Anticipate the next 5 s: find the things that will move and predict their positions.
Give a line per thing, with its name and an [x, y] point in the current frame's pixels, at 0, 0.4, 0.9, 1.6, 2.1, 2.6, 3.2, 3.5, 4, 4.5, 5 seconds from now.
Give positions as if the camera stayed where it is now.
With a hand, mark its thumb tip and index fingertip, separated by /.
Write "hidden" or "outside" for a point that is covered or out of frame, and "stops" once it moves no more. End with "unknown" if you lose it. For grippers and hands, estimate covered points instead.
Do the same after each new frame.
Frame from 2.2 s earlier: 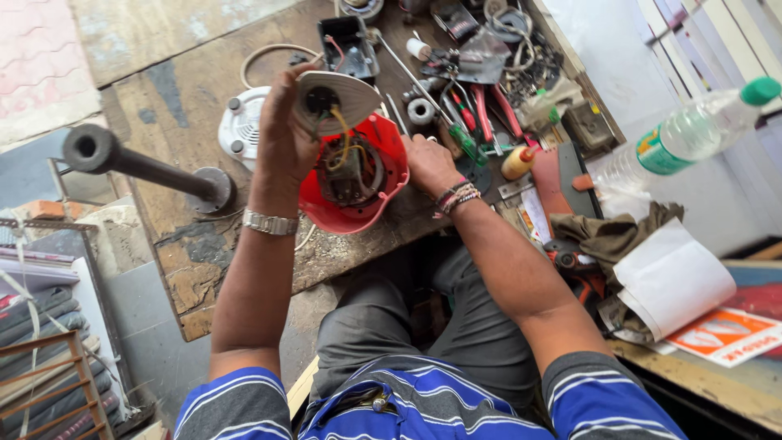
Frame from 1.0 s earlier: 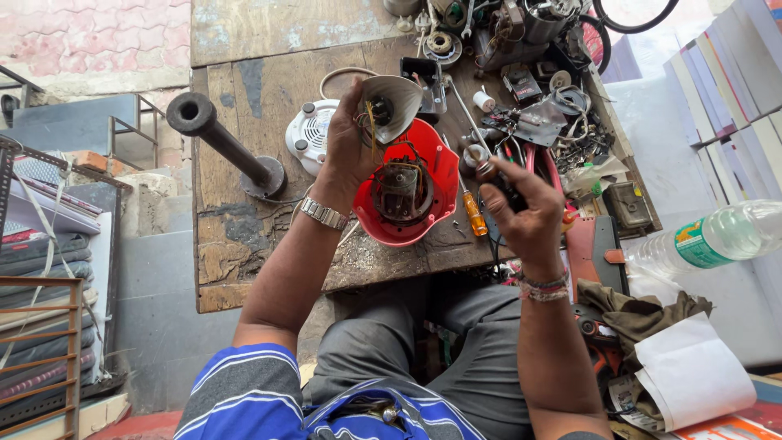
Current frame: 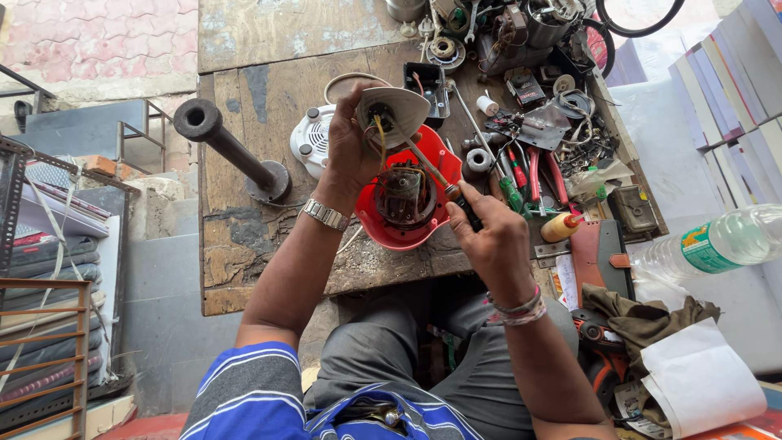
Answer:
white shield-shaped switch panel: [392, 116] [391, 115] [391, 117] [387, 115] [376, 100] [380, 106] [387, 113] [385, 106] [394, 116] [396, 116] [386, 98]
black-handled soldering iron: [447, 187] [442, 175] [450, 186] [451, 166] [452, 176] [451, 178] [454, 180] [449, 176] [460, 174] [447, 178] [474, 155]
left hand: [353, 85]/[384, 86] [358, 89]/[398, 90] [350, 88]/[391, 88] [350, 84]/[389, 85] [336, 86]/[373, 71] [335, 86]/[376, 73] [350, 82]/[387, 80] [353, 80]/[398, 81] [359, 81]/[396, 83] [364, 79]/[406, 84] [343, 79]/[382, 70]
right hand: [450, 206]/[463, 180] [446, 195]/[454, 169] [471, 198]/[457, 190] [455, 188]/[462, 164] [465, 196]/[461, 174] [459, 197]/[460, 173] [459, 200]/[467, 172] [464, 197]/[462, 171] [465, 193]/[474, 165] [465, 191]/[454, 179] [491, 181]/[489, 158]

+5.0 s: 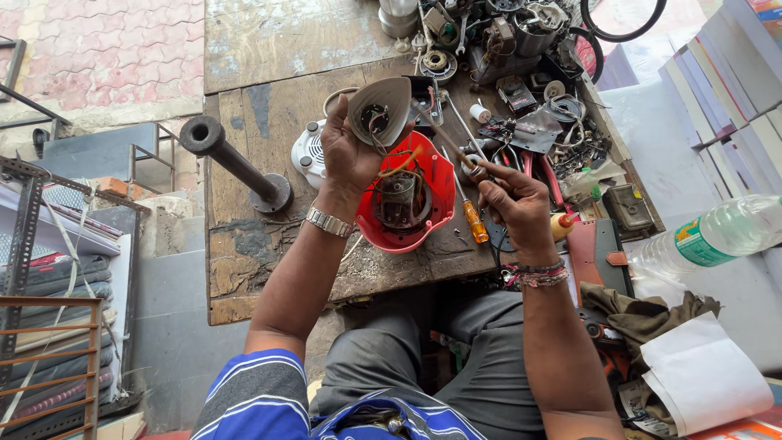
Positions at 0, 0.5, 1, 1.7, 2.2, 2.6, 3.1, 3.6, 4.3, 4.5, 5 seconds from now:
white shield-shaped switch panel: [380, 111] [382, 123] [399, 145] [398, 146] [398, 148] [395, 141] [399, 149] [396, 143] [398, 150] [395, 150] [389, 101]
black-handled soldering iron: [467, 161] [445, 184] [450, 187] [454, 194] [456, 196] [460, 191] [455, 195] [456, 192] [454, 197] [452, 194] [474, 189]
left hand: [339, 95]/[375, 85] [345, 99]/[379, 91] [374, 115]/[403, 118] [377, 114]/[407, 122] [387, 118]/[411, 129] [375, 107]/[403, 114] [383, 116]/[409, 125] [375, 110]/[404, 117] [384, 117]/[408, 128] [381, 117]/[408, 128] [364, 86]/[383, 72]
right hand: [485, 186]/[482, 164] [452, 204]/[457, 175] [459, 213]/[459, 182] [464, 209]/[459, 184] [468, 222]/[467, 192] [470, 210]/[473, 183] [469, 222]/[468, 192] [465, 210]/[468, 183] [464, 217]/[463, 186] [463, 212]/[460, 186] [492, 207]/[486, 184]

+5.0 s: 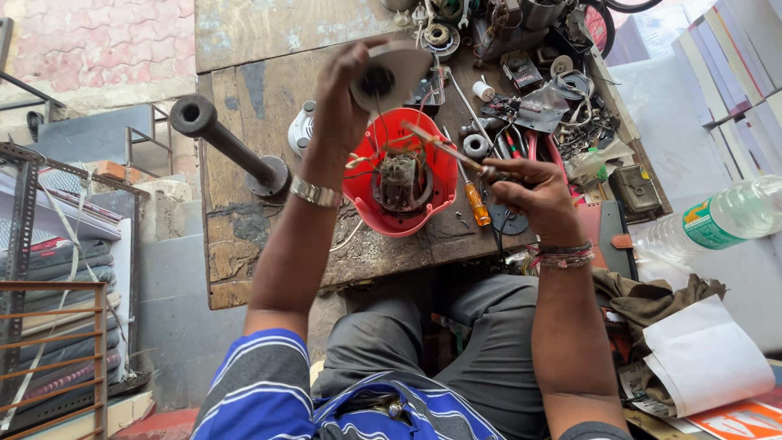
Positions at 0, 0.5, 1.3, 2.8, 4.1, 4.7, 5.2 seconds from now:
white shield-shaped switch panel: [389, 76] [393, 67] [460, 171] [469, 139] stops
black-handled soldering iron: [477, 167] [514, 122] [528, 138] [548, 142] hidden hidden hidden
red mixer body with motor: [398, 174] [398, 174] [398, 174] [398, 174] [416, 174] [409, 181] [406, 181]
left hand: [360, 58]/[382, 43] [395, 46]/[389, 8] [446, 116]/[453, 101] [359, 53]/[361, 36] [360, 183]/[366, 169] [360, 157]/[367, 144] [370, 149]/[372, 106]
right hand: [495, 186]/[489, 162] [511, 152]/[519, 128] [483, 165]/[502, 156] [526, 160]/[546, 151] [441, 192]/[447, 168] [449, 193]/[449, 180] [464, 195]/[456, 173]

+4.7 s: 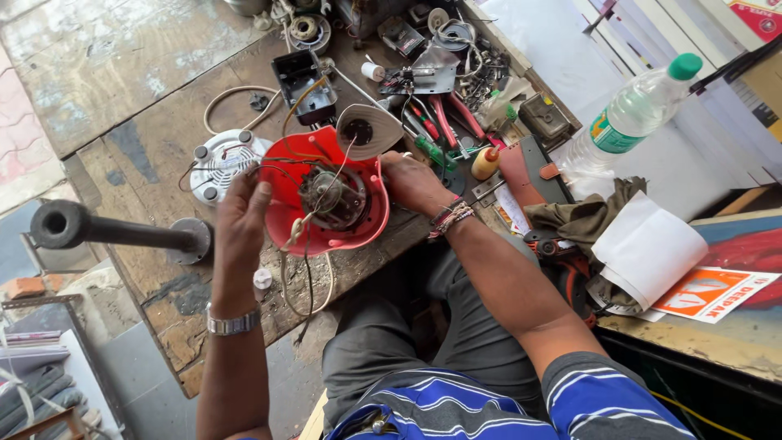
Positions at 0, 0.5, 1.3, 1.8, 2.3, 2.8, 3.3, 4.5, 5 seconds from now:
white shield-shaped switch panel: [368, 131] [368, 131] [368, 131] [367, 123] [364, 132] [355, 140] [371, 121] [282, 294] [282, 294]
left hand: [268, 185]/[270, 167] [274, 172]/[257, 127] [314, 206]/[304, 204] [330, 205]/[317, 208] [323, 207]/[310, 218] [323, 204]/[309, 215] [323, 211]/[310, 213] [271, 185]/[266, 194] [274, 175]/[272, 157]
right hand: [375, 181]/[370, 168] [391, 177]/[375, 159] [397, 155]/[396, 145] [397, 153]/[394, 144] [395, 142]/[398, 137] [392, 133]/[383, 112] [405, 121]/[416, 106] [345, 250]/[354, 247] [444, 96]/[451, 89]

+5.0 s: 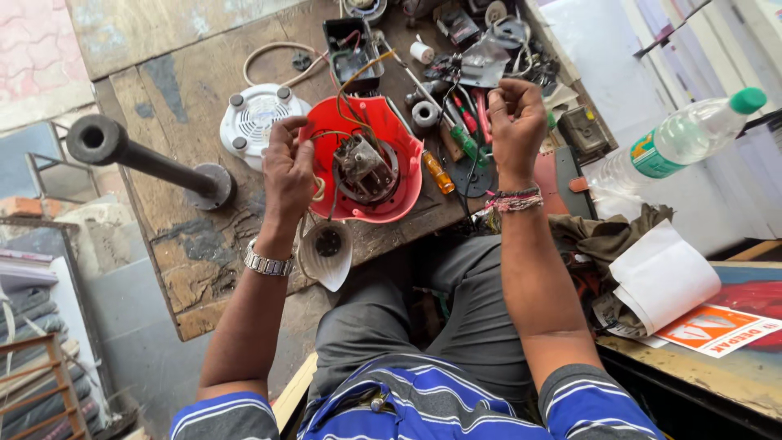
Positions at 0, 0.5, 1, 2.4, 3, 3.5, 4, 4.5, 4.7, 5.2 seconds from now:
long green-handled screwdriver: [441, 114] [441, 114] [441, 114] [465, 89] [472, 93] [586, 50] [497, 61] [484, 69] [475, 80] [565, 84]
left hand: [310, 138]/[312, 119] [305, 141]/[309, 117] [306, 142]/[315, 117] [306, 136]/[310, 110] [305, 137]/[308, 109] [304, 139]/[307, 110] [305, 140]/[308, 111] [304, 139]/[304, 110] stops
right hand: [493, 92]/[500, 86] [483, 91]/[487, 88] [462, 126]/[482, 88] [488, 94]/[508, 78] [496, 94]/[521, 92] [590, 108]/[614, 107] [491, 94]/[490, 95] [484, 98]/[483, 93] [481, 108]/[489, 101] [561, 111]/[576, 95]

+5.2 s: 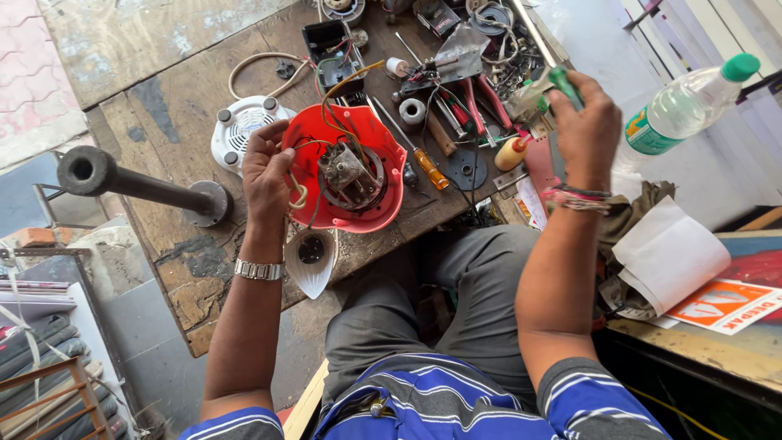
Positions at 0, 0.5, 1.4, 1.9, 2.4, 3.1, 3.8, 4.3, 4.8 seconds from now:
red mixer body with motor: [345, 169] [344, 165] [351, 160] [359, 156] [361, 153] [361, 155] [362, 161] [359, 163] [355, 161]
long green-handled screwdriver: [551, 66] [509, 99] [494, 90] hidden hidden hidden hidden hidden hidden
orange-handled screwdriver: [419, 154] [419, 154] [436, 134] [448, 119] [357, 163] [324, 159] [231, 118] [236, 155] [262, 142]
left hand: [288, 150]/[285, 123] [288, 150]/[286, 123] [295, 157]/[298, 133] [302, 148]/[311, 132] [306, 146]/[322, 133] [308, 148]/[324, 135] [307, 152]/[322, 135] [308, 154]/[322, 141] [309, 150]/[321, 133]
right hand: [550, 94]/[563, 76] [537, 108]/[537, 90] [423, 156]/[428, 147] [455, 114]/[467, 98] [410, 148]/[457, 98] [383, 139]/[402, 98] [235, 99]/[238, 52] [245, 69]/[251, 100] [271, 66]/[262, 65]

